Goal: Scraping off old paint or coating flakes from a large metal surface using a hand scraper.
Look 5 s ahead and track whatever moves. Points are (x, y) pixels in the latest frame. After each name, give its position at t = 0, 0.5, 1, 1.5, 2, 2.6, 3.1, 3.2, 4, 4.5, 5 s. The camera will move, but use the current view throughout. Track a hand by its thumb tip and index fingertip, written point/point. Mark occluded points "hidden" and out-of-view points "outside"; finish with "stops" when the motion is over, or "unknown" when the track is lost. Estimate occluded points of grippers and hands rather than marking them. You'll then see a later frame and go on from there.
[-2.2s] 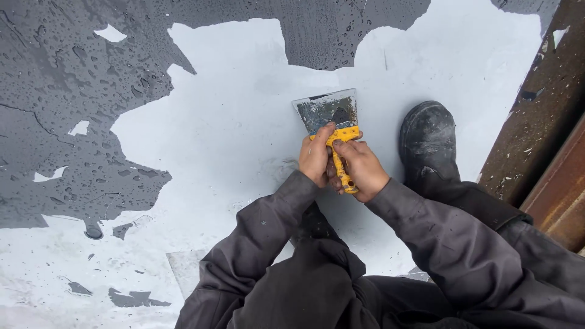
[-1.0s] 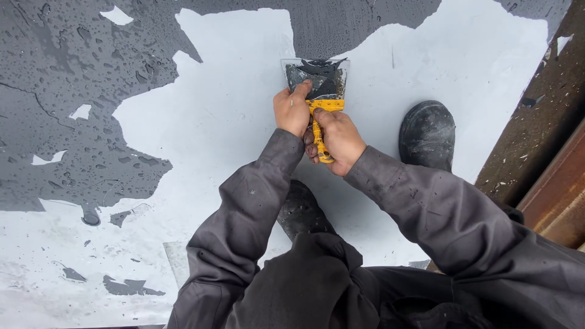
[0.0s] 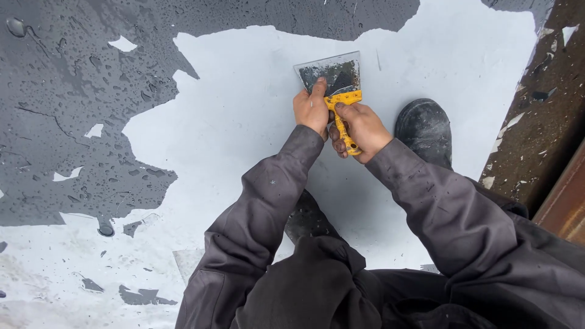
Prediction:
metal scraper with yellow handle: (336, 97) (329, 57) (294, 32) (427, 43) (382, 89) (379, 56) outside outside (410, 31) (414, 73) (437, 23)
left hand: (319, 81)/(324, 92) (297, 24)/(303, 50) (235, 49)/(236, 53) outside/(207, 22) (364, 89)/(355, 105) (373, 48)/(372, 57) outside outside (405, 18)/(405, 29) (411, 55)/(406, 74) (428, 15)/(426, 29)
right hand: (337, 107)/(331, 119) (321, 55)/(317, 71) (302, 50)/(304, 55) (427, 63)/(421, 75) (378, 101)/(371, 108) (378, 67)/(371, 77) outside outside (414, 34)/(402, 43) (414, 74)/(401, 80) (440, 24)/(429, 32)

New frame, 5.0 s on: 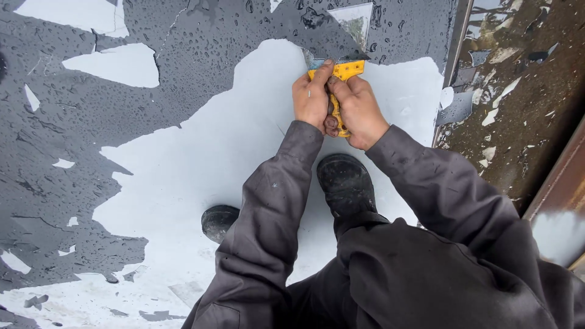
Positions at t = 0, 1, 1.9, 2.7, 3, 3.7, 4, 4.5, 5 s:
metal scraper with yellow handle: (336, 69) (334, 69) (357, 124) (361, 112) (360, 99) (379, 43) (376, 45) (419, 100) (397, 120)
left hand: (328, 62)/(333, 72) (276, 102)/(285, 100) (303, 94)/(303, 90) (349, 117)/(348, 126) (350, 99)/(351, 112) (364, 47)/(369, 62) (337, 26)/(343, 42) outside (313, 87)/(319, 89)
right hand: (334, 76)/(328, 84) (331, 83)/(333, 97) (363, 135)/(358, 144) (362, 129)/(353, 134) (355, 108)/(347, 116) (375, 54)/(368, 67) (372, 55)/(367, 64) (414, 109)/(401, 112) (399, 121)/(387, 130)

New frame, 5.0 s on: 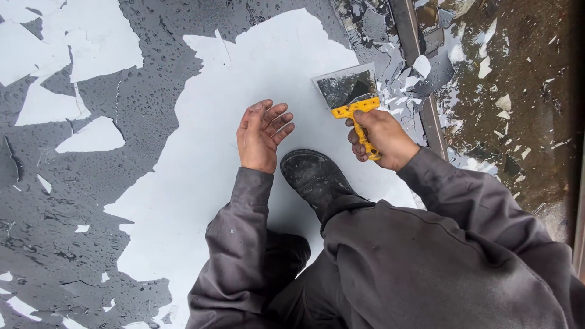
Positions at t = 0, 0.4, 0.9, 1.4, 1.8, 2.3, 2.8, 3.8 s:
metal scraper with yellow handle: (355, 106) (335, 53) (347, 100) (350, 80) (343, 63) (333, 38) outside (261, 60)
left hand: (256, 108)/(265, 106) (286, 111)/(297, 108) (338, 80)/(341, 88) (337, 81)/(340, 90) (330, 55)/(330, 62) (317, 27)/(318, 36) outside (236, 122)/(250, 120)
right hand: (356, 107)/(349, 119) (336, 54)/(331, 69) (348, 101)/(345, 113) (348, 96)/(346, 108) (342, 72)/(340, 85) (330, 42)/(327, 56) outside (263, 70)/(263, 83)

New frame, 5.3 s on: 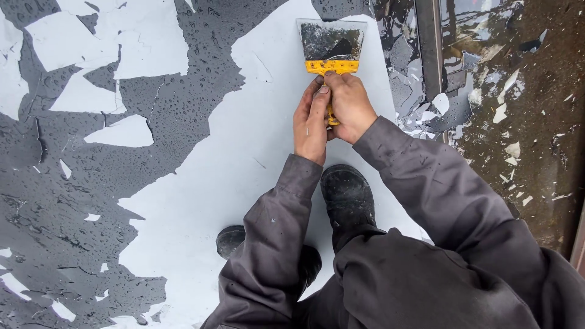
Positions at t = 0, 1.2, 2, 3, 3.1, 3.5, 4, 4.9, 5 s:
metal scraper with yellow handle: (332, 64) (322, 53) (366, 69) (364, 72) (365, 68) (357, 71) (323, 123) (296, 103) (290, 100)
left hand: (322, 90)/(324, 78) (251, 136)/(262, 130) (301, 127)/(308, 122) (355, 57)/(360, 68) (353, 52)/(354, 66) (343, 56)/(349, 69) (300, 129)/(315, 137) (285, 142)/(298, 139) (284, 142)/(296, 138)
right hand: (329, 72)/(320, 80) (320, 72)/(316, 81) (369, 74)/(358, 84) (366, 80)/(363, 92) (366, 74)/(365, 86) (359, 75)/(353, 88) (326, 141)/(319, 141) (302, 115)/(300, 120) (297, 113)/(296, 116)

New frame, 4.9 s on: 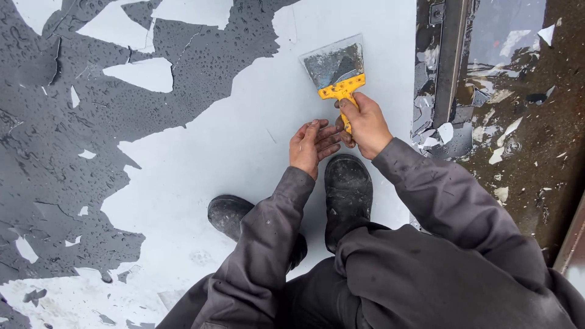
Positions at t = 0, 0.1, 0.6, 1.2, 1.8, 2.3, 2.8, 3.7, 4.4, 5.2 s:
metal scraper with yellow handle: (341, 85) (336, 80) (342, 85) (333, 36) (386, 21) (380, 1) (340, 41) (366, 8) outside (398, 10)
left hand: (314, 123)/(325, 124) (313, 122)/(324, 122) (314, 122)/(324, 122) (311, 119)/(321, 120) (312, 121)/(322, 121) (314, 120)/(323, 120) (314, 120)/(323, 121) (314, 120)/(323, 121) (301, 118)/(312, 119) (311, 115)/(321, 117)
right hand: (344, 99)/(339, 103) (339, 95)/(335, 99) (344, 96)/(337, 103) (333, 51)/(329, 60) (390, 31)/(381, 38) (381, 13)/(371, 22) (337, 52)/(331, 57) (365, 20)/(360, 32) outside (395, 17)/(386, 28)

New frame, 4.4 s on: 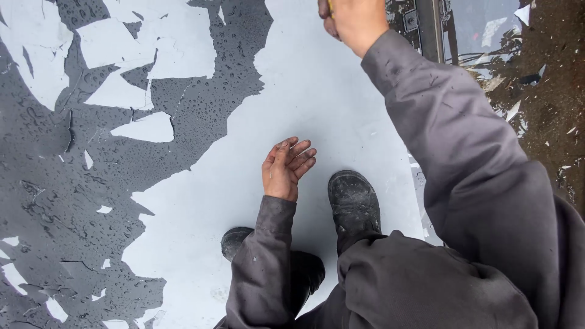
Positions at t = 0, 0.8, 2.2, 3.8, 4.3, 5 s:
metal scraper with yellow handle: (330, 5) (358, 25) hidden hidden (389, 41) (384, 51)
left hand: (285, 141)/(296, 139) (294, 136)/(304, 135) (293, 139)/(303, 138) (244, 165)/(255, 159) (296, 141)/(307, 140) (298, 139)/(307, 137)
right hand: outside/(346, 5) (356, 31)/(351, 43) outside outside (388, 54)/(377, 59) (388, 57)/(376, 66)

